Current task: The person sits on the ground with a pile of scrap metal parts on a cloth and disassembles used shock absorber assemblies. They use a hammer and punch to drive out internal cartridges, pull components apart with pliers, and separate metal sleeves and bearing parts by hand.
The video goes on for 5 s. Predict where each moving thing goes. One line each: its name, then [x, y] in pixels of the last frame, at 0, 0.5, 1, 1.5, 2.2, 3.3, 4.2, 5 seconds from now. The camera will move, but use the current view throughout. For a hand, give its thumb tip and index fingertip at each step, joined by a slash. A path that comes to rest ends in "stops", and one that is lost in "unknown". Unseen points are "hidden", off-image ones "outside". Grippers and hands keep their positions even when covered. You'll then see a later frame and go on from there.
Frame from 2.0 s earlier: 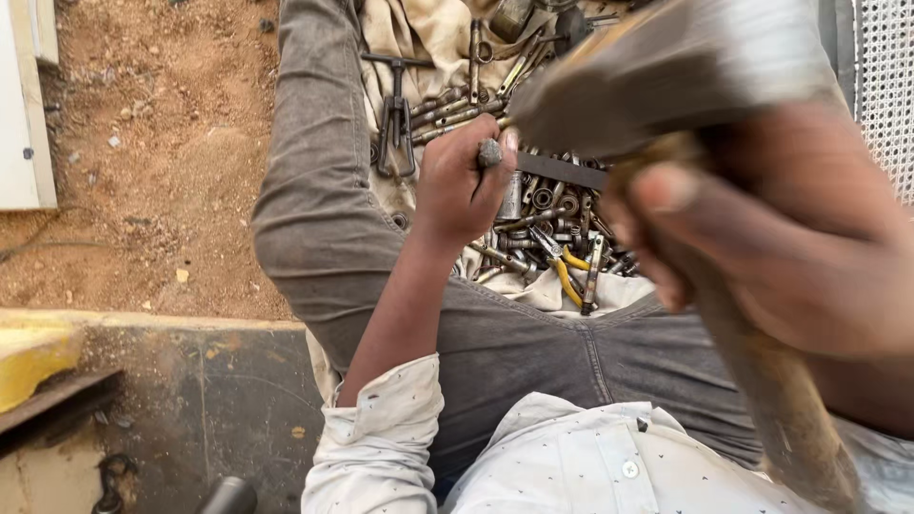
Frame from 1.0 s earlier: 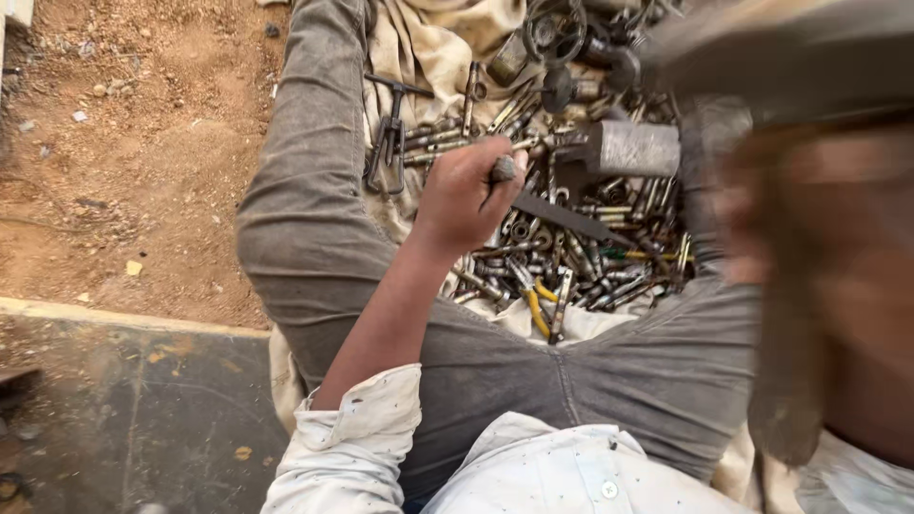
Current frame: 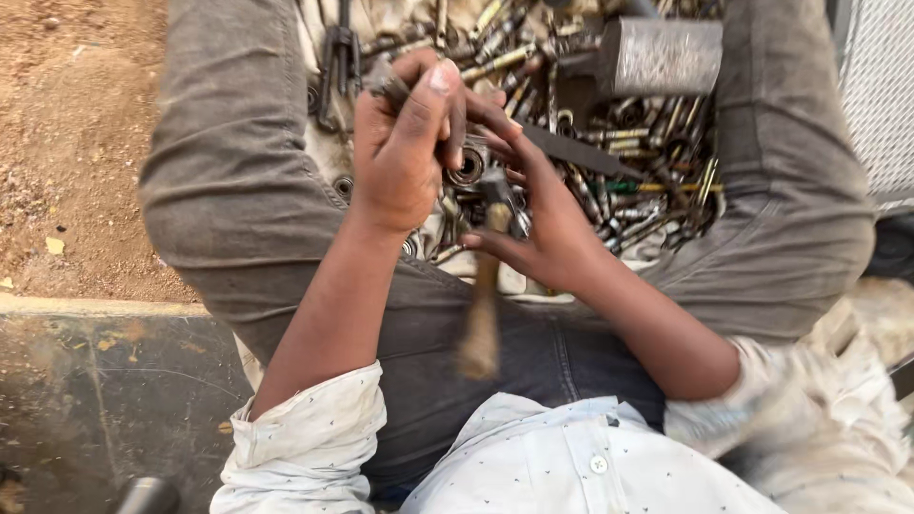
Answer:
wooden-handled hammer: [487, 271] [465, 281] stops
steel punch: [390, 86] hidden hidden hidden hidden [429, 67] [488, 91] [470, 76]
long dark metal pipe: [466, 163] [480, 148] [458, 149] [413, 127] [378, 94] [510, 131] stops
slotted hollow steel shaft: hidden hidden [565, 159] [561, 161] [556, 162] [518, 116] [529, 126] [510, 126]
left hand: [431, 60]/[441, 122] [478, 202]/[461, 99] [478, 170]/[471, 112] [446, 124]/[386, 49] outside [471, 74]/[451, 97] [523, 105]/[517, 91] [508, 86]/[499, 82]
right hand: [470, 244]/[507, 131] [463, 184]/[487, 112] [538, 189]/[552, 134] [463, 226]/[466, 180] [589, 167]/[573, 194] [551, 141]/[542, 123] [539, 132]/[555, 129] [553, 83]/[560, 91]

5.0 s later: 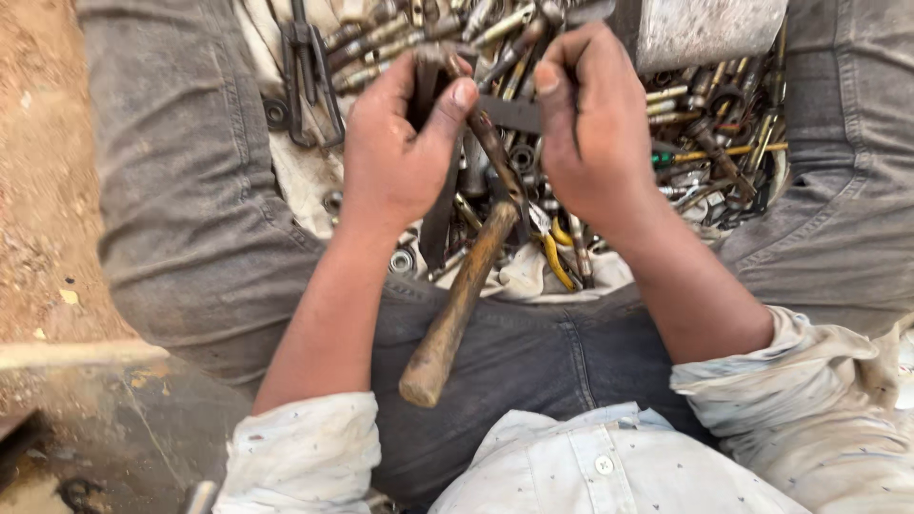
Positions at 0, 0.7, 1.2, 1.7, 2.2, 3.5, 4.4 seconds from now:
steel punch: [426, 77] [450, 81] [459, 75] hidden hidden hidden hidden
slotted hollow steel shaft: [483, 131] [478, 162] [490, 148] [388, 123] [346, 106] [377, 115] [358, 115]
yellow-handled needle-nose pliers: [550, 238] [550, 238] [550, 238] [561, 195] [575, 140] [450, 117] [459, 87]
thin red wire: hidden hidden [500, 112] [384, 74] [349, 52] [355, 51] hidden
left hand: [473, 85]/[464, 77] [470, 87]/[467, 86] [477, 91]/[474, 84] [343, 44]/[372, 57] [289, 31]/[340, 34] [326, 39]/[373, 45] [304, 41]/[347, 43]
right hand: [528, 75]/[540, 82] [486, 133]/[508, 138] [516, 88]/[528, 115] [544, 262]/[559, 235] [574, 173]/[589, 171] [453, 153]/[487, 150] [497, 125]/[482, 91]

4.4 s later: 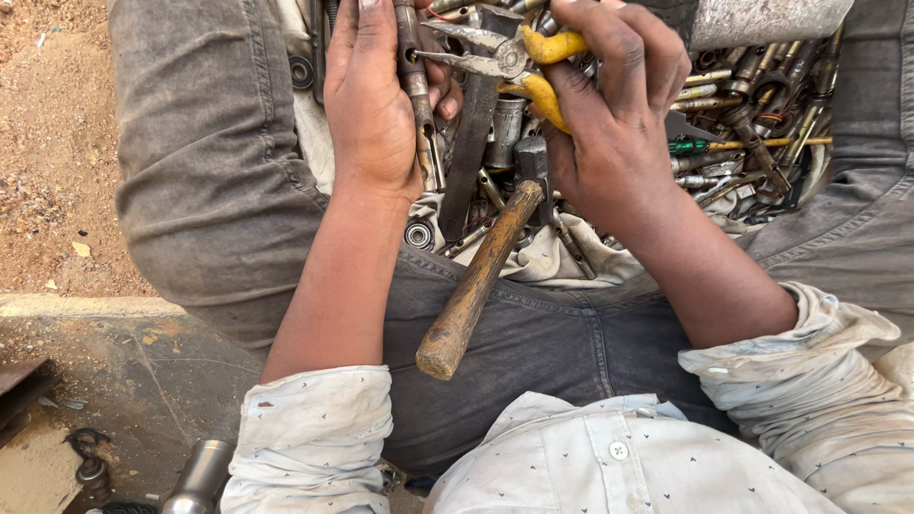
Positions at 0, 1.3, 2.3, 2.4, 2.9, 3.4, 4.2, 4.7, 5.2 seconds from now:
slotted hollow steel shaft: [414, 83] [393, 90] [397, 106] [399, 109] [399, 105] [408, 100] [401, 102] [377, 91] [377, 91]
yellow-handled needle-nose pliers: [521, 60] [543, 111] [506, 176] [505, 177] [511, 155] [521, 75] [526, 80] [503, 105] [492, 114]
thin yellow wire: hidden hidden hidden hidden hidden hidden [413, 132] [402, 127] [391, 121]
left hand: outside/[409, 4] outside/[381, 14] [357, 13]/[394, 62] [360, 13]/[398, 63] [367, 11]/[396, 58] [372, 11]/[398, 33] [373, 10]/[399, 40] [350, 8]/[366, 42] [358, 21]/[366, 49]
right hand: [553, 103]/[545, 66] [569, 162]/[537, 154] [560, 199]/[521, 215] [555, 202]/[517, 215] [538, 183]/[518, 194] [545, 145]/[546, 97] [578, 143]/[561, 99] [541, 148]/[527, 104] [529, 148]/[527, 123]

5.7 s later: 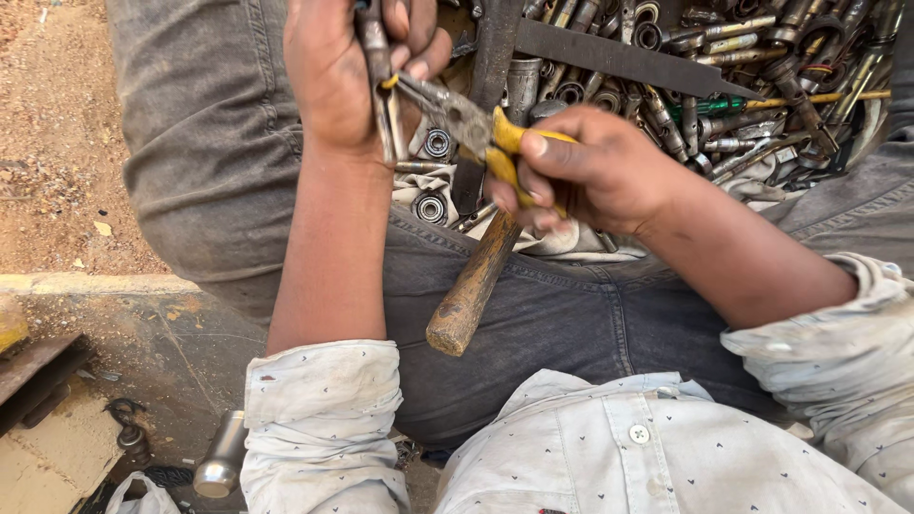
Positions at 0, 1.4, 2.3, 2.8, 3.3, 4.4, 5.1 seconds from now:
slotted hollow steel shaft: [377, 60] [381, 66] [386, 40] [416, 53] [390, 49] [276, 40] [320, 41]
yellow-handled needle-nose pliers: [493, 140] [459, 177] [487, 114] outside [526, 33] [484, 127] [509, 68]
thin yellow wire: [388, 81] [356, 98] [388, 63] hidden hidden hidden hidden
left hand: outside/[373, 3] outside/[398, 11] outside outside outside [218, 93]/outside outside
right hand: [524, 143]/[538, 198] [486, 200]/[495, 255] [507, 164]/[526, 153] [602, 29]/[595, 5] [588, 100]/[575, 48] [494, 173]/[521, 142] [546, 140]/[515, 123]

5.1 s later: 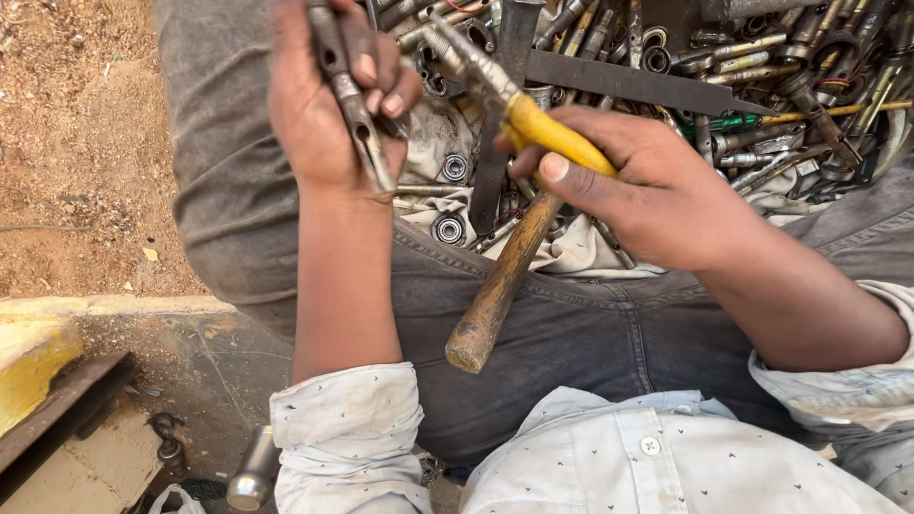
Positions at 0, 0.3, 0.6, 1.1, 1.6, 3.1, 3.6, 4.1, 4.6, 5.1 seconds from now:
slotted hollow steel shaft: [347, 91] [373, 89] [410, 107] [419, 102] [422, 106] [440, 126] stops
yellow-handled needle-nose pliers: [517, 109] [520, 96] [529, 112] [523, 81] [518, 89] [538, 132] [539, 129] [543, 126] [542, 125] [535, 130]
left hand: outside/[344, 17] [342, 8]/[384, 26] [346, 26]/[399, 55] [356, 26]/[412, 48] [369, 19]/[405, 31] [412, 39]/[434, 81] [420, 43]/[438, 83] [422, 44]/[435, 95] stops
right hand: [552, 173]/[524, 156] [554, 123]/[513, 146] [545, 157]/[521, 160] [572, 129]/[560, 90] [582, 144]/[565, 105] [591, 192]/[586, 163] [590, 196]/[570, 131] [588, 199]/[579, 133] [589, 197]/[578, 129] [581, 204]/[571, 133]

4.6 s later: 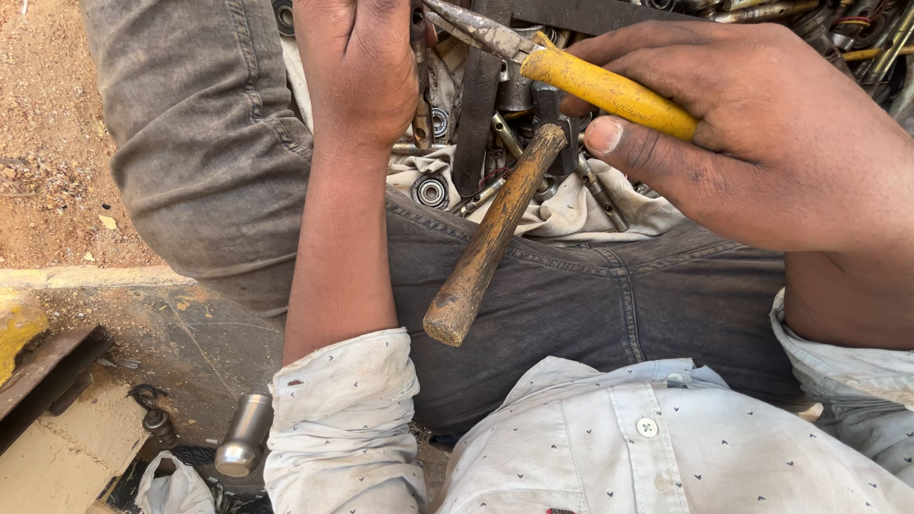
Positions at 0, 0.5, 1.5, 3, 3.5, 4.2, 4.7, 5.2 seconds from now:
slotted hollow steel shaft: [420, 66] [419, 71] [414, 90] [449, 92] [448, 87] [420, 67] [425, 70] [438, 72]
yellow-handled needle-nose pliers: [531, 59] [523, 65] [569, 59] hidden [568, 52] [499, 75] [499, 58] [547, 47]
left hand: outside/[411, 23] outside/[410, 28] outside/[439, 36] outside/[471, 34] outside/[468, 24] outside outside/[430, 11] outside/[454, 14]
right hand: [585, 146]/[574, 65] [576, 153]/[565, 68] [713, 94]/[638, 54] unknown

